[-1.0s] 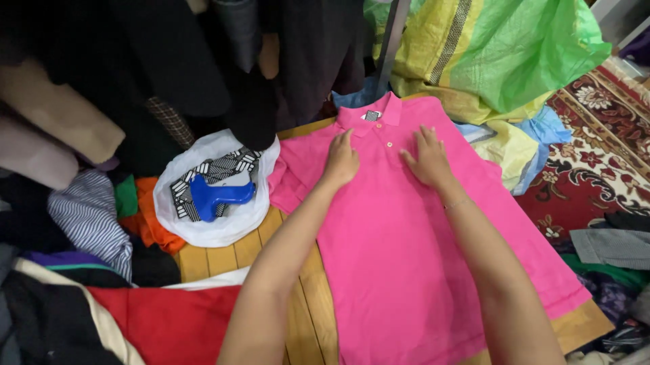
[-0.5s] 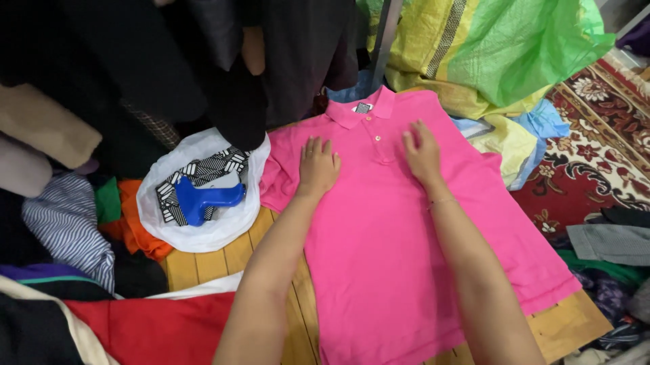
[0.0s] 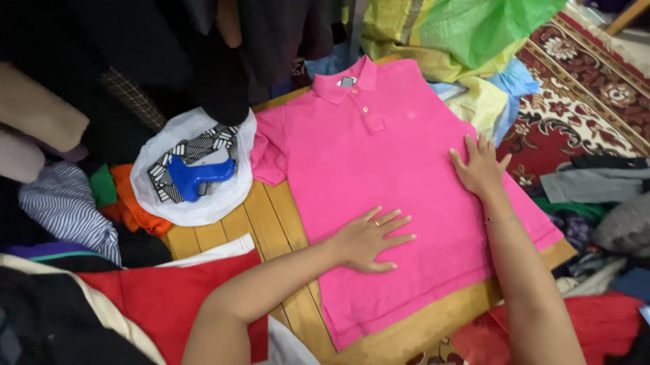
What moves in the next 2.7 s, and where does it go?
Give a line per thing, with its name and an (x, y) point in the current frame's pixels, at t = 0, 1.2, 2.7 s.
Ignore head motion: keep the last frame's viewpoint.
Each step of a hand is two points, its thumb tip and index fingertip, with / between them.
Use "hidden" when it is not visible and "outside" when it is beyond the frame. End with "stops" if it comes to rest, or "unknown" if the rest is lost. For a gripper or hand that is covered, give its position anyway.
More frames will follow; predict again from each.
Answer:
pink polo shirt: (398, 193) (408, 184) (407, 194)
left hand: (394, 267)/(411, 238) (244, 149)/(237, 143) (313, 147)/(312, 124)
right hand: (450, 149)/(465, 137) (305, 215)/(300, 179) (370, 143)/(377, 128)

